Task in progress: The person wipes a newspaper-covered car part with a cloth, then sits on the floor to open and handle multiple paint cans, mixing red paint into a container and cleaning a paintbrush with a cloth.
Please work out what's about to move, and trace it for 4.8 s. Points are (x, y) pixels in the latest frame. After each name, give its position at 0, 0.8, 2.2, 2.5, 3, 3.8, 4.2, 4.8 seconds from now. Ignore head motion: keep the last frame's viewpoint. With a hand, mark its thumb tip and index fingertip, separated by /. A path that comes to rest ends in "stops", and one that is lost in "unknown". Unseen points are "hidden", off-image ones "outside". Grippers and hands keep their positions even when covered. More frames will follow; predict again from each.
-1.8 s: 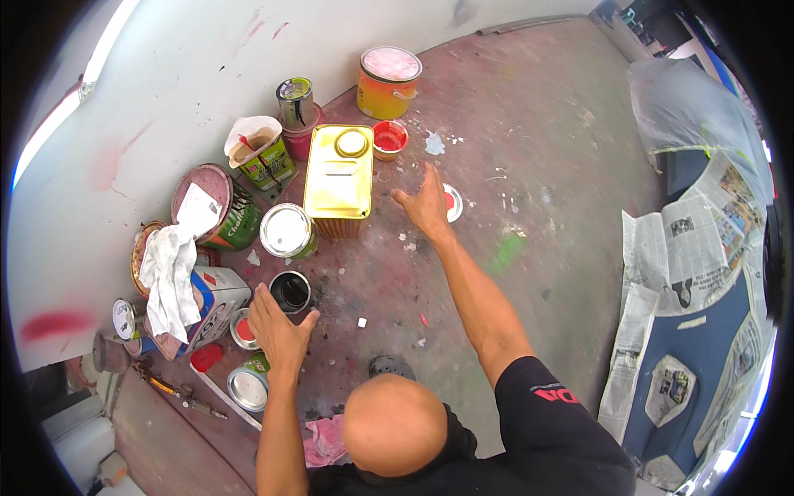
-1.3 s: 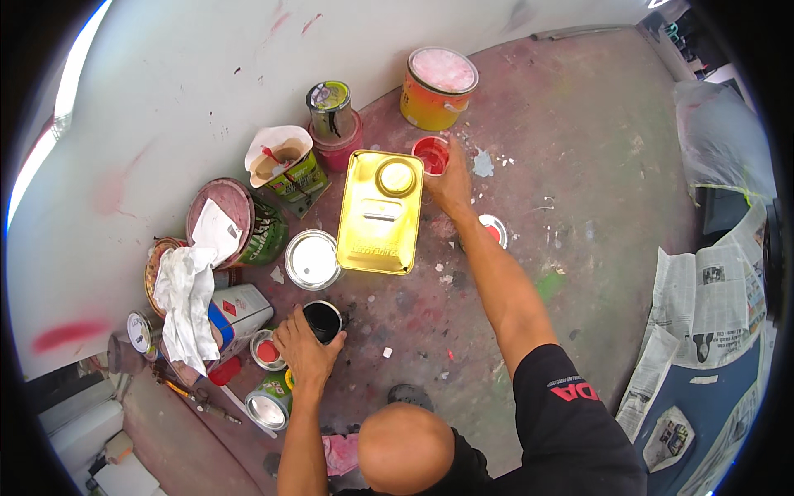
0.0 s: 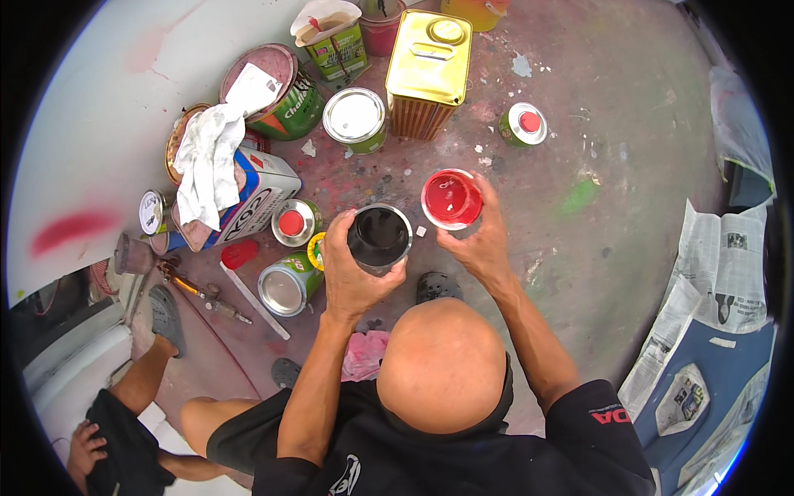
open metal can with dark interior: (378, 238) (398, 197) (411, 210) stops
white cup of red paint: (452, 200) (476, 190) (472, 191) (469, 200) (480, 191) (497, 203) (491, 226) (447, 215)
translucent red plastic cup: (239, 253) (239, 253) (239, 253) (239, 253) (239, 253) (239, 253) (240, 254) (199, 285)
left hand: (395, 259)/(348, 210) (415, 222)/(366, 173) (418, 270)/(380, 228) (420, 270)/(381, 227) (425, 269)/(383, 230) (236, 254)/(203, 269) (248, 249)/(231, 251) (194, 276)/(181, 294)
right hand: (442, 227)/(475, 175) (457, 212)/(498, 172) (460, 211)/(503, 168) (461, 220)/(500, 173) (463, 221)/(501, 174) (485, 220)/(521, 184) (476, 244)/(517, 206) (432, 243)/(470, 195)

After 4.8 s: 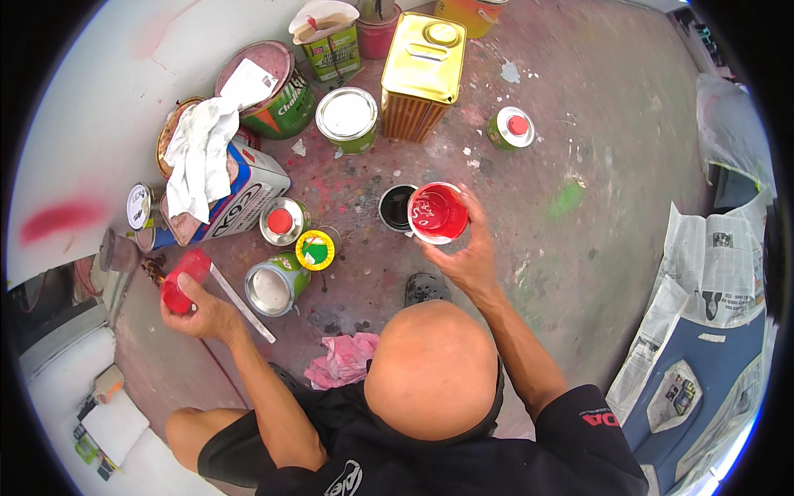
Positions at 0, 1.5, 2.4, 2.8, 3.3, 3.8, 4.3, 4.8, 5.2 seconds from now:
white cup of red paint: (438, 212) (407, 210) (413, 219) (411, 218) (410, 219) (409, 219) (428, 218) (471, 219) (437, 197)
translucent red plastic cup: (185, 281) (361, 238) (372, 235) (385, 228) (385, 227) (389, 232) (300, 166) (247, 235) (174, 254)
left hand: (180, 272)/(166, 291) (383, 253)/(336, 226) (388, 251)/(345, 223) (399, 247)/(358, 215) (402, 248)/(361, 215) (406, 251)/(366, 220) (323, 171)/(286, 154) (300, 227)/(249, 215) (198, 240)/(173, 247)
right hand: (422, 242)/(460, 193) (402, 238)/(430, 187) (396, 243)/(436, 192) (395, 247)/(429, 192) (393, 250)/(424, 196) (394, 252)/(426, 197) (413, 241)/(458, 194) (463, 232)/(508, 196) (432, 209)/(480, 173)

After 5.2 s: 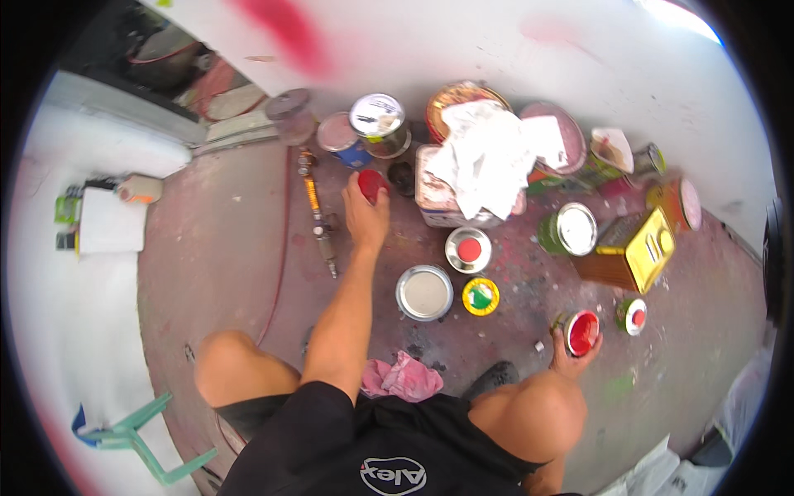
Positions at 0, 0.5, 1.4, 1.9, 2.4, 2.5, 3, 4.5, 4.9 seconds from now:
white cup of red paint: (582, 334) (570, 320) (579, 315) stops
green paint can with shiny lid: (569, 229) (569, 229) (575, 236) (448, 178) (437, 81) (443, 70) (443, 62) (462, 87) (462, 87)
green and grey paint can: (424, 293) (424, 293) (424, 293) (424, 293) (424, 293) (424, 293) (424, 293) (428, 255) (584, 114)
white rag: (484, 155) (484, 155) (484, 155) (484, 155) (477, 149) (479, 149) (518, 126) (535, 367) (540, 368)
left hand: (381, 189)/(353, 170) (397, 235)/(363, 218) (574, 262)/(570, 203) (463, 202)/(338, 116) (463, 88)/(370, 32) (470, 80)/(384, 29) (475, 75)/(391, 25) (437, 290)/(381, 194) (598, 147)/(558, 37)
right hand: (559, 331)/(599, 331) (546, 318)/(589, 325) (574, 361)/(616, 362) (497, 179)/(508, 155) (499, 156)/(502, 151) (505, 151)/(506, 145) (572, 123)/(558, 120) (523, 374)/(551, 360) (552, 326)/(571, 317)

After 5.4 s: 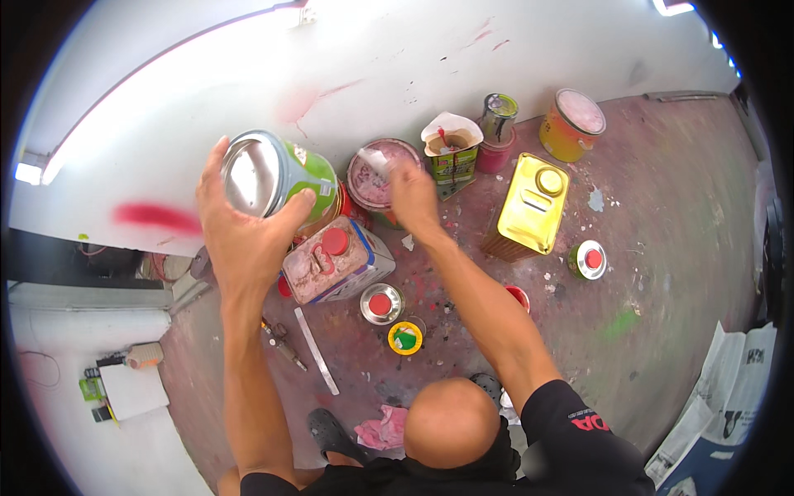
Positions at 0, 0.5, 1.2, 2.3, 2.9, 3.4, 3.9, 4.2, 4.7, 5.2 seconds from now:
green and grey paint can: (278, 179) (390, 151) (381, 154) stops
folded white paper: (377, 161) (541, 175) (362, 301) (372, 356) (375, 349) (377, 343) (405, 294) (447, 310) (274, 225) (384, 393)
small can with yellow and green lid: (406, 337) (406, 337) (406, 337) (409, 320) (252, 183) (248, 174) (248, 174) (248, 174) (228, 173) (358, 354)
small can with red cap: (381, 304) (381, 304) (381, 304) (381, 304) (381, 304) (384, 301) (417, 241) stops
stained paper cone strainer: (450, 133) (450, 133) (450, 133) (450, 133) (450, 133) (450, 133) (450, 133) (450, 133) (450, 124) (559, 119)
left hand: (300, 192)/(228, 142) (401, 165)/(361, 117) (355, 311)/(354, 302) (362, 361)/(361, 352) (392, 356)/(386, 366) (412, 308)/(364, 297) (440, 253)/(391, 238) (447, 264)/(406, 246) (250, 157)/(231, 162) (383, 352)/(351, 344)
right hand: (386, 165)/(387, 163) (571, 211)/(565, 193) (447, 293)/(444, 278) (397, 344)/(404, 296) (231, 181)/(253, 121) (440, 229)/(471, 164) (561, 326)/(580, 304) (519, 221)/(523, 194) (460, 131)/(456, 129) (560, 161)/(561, 147)

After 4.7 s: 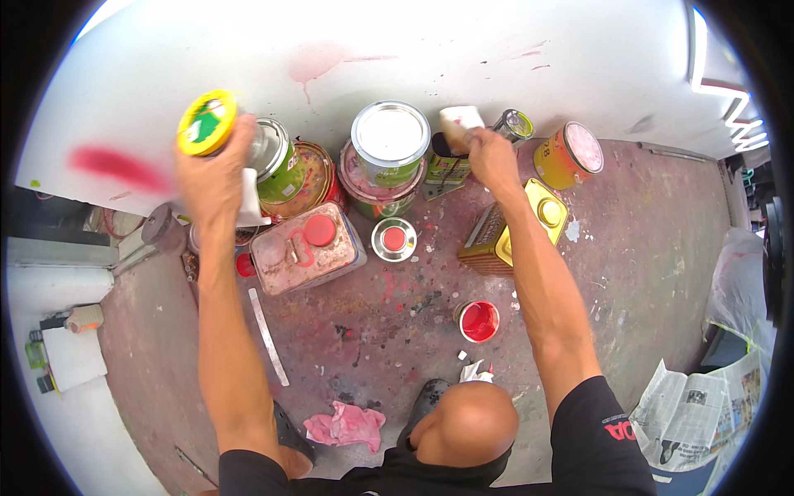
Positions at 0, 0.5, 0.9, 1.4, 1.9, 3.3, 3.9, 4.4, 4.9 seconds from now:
folded white paper: (249, 198) (343, 393) (393, 308) (455, 199) (443, 240) (431, 272) (401, 397) stops
small can with yellow and green lid: (211, 126) (319, 350) (334, 373) stops
stained paper cone strainer: (460, 126) (589, 164) (591, 305) (542, 357) (529, 357) (524, 332) (509, 344) (510, 343) (484, 324)
red-tipped metal stirring stick: hidden hidden hidden hidden (457, 163) (448, 178) (395, 292) (410, 300) (402, 302)
left hand: (243, 113)/(216, 114) (346, 351)/(311, 339) (336, 378)/(297, 362) (478, 153)/(467, 156) (437, 188)/(429, 180) (444, 212)/(439, 214) (399, 335)/(399, 334) (407, 343)/(406, 339) (401, 347)/(399, 343)
right hand: (470, 136)/(464, 132) (577, 203)/(580, 188) (577, 326)/(579, 314) (532, 375)/(532, 366) (520, 374)/(518, 368) (515, 353)/(523, 338) (456, 400)/(479, 384) (519, 352)/(533, 344) (491, 347)/(506, 337)

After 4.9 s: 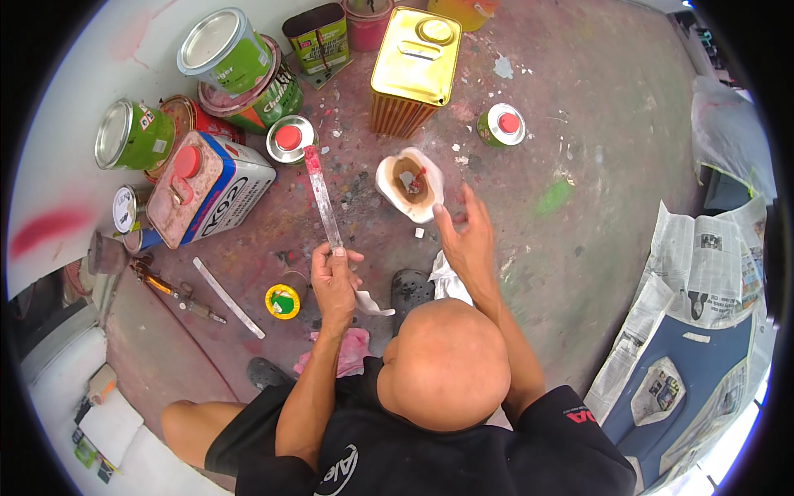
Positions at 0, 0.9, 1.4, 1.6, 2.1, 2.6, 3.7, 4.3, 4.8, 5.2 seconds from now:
white rag: (447, 278) (492, 243) (474, 231) (476, 237) stops
folded white paper: (372, 304) (364, 255) stops
red-tipped metal stirring stick: (323, 198) (292, 192) (283, 175) (275, 184) (264, 201) (572, 111) (501, 243) (502, 242) (473, 231) (519, 238)
pink cloth: (344, 352) (344, 352) (344, 352) (344, 352) (335, 339) (563, 188) (495, 190) (496, 180) (556, 186) (523, 201)
left hand: (339, 247)/(340, 244) (315, 241)/(313, 227) (292, 231)/(294, 222) (280, 231)/(291, 226) (276, 260)/(291, 254) (504, 182)/(509, 179) (494, 257)/(479, 254) (489, 259)/(470, 259) (424, 273)/(429, 281) (509, 255)/(498, 247)
right hand: (442, 211)/(458, 196) (507, 247)/(505, 243) (464, 242)/(491, 219) (379, 335)/(361, 321) (350, 341)/(342, 331) (583, 190)/(560, 156) (539, 173)/(517, 177) (538, 165)/(518, 170) (597, 186)/(572, 177) (564, 203)/(530, 188)

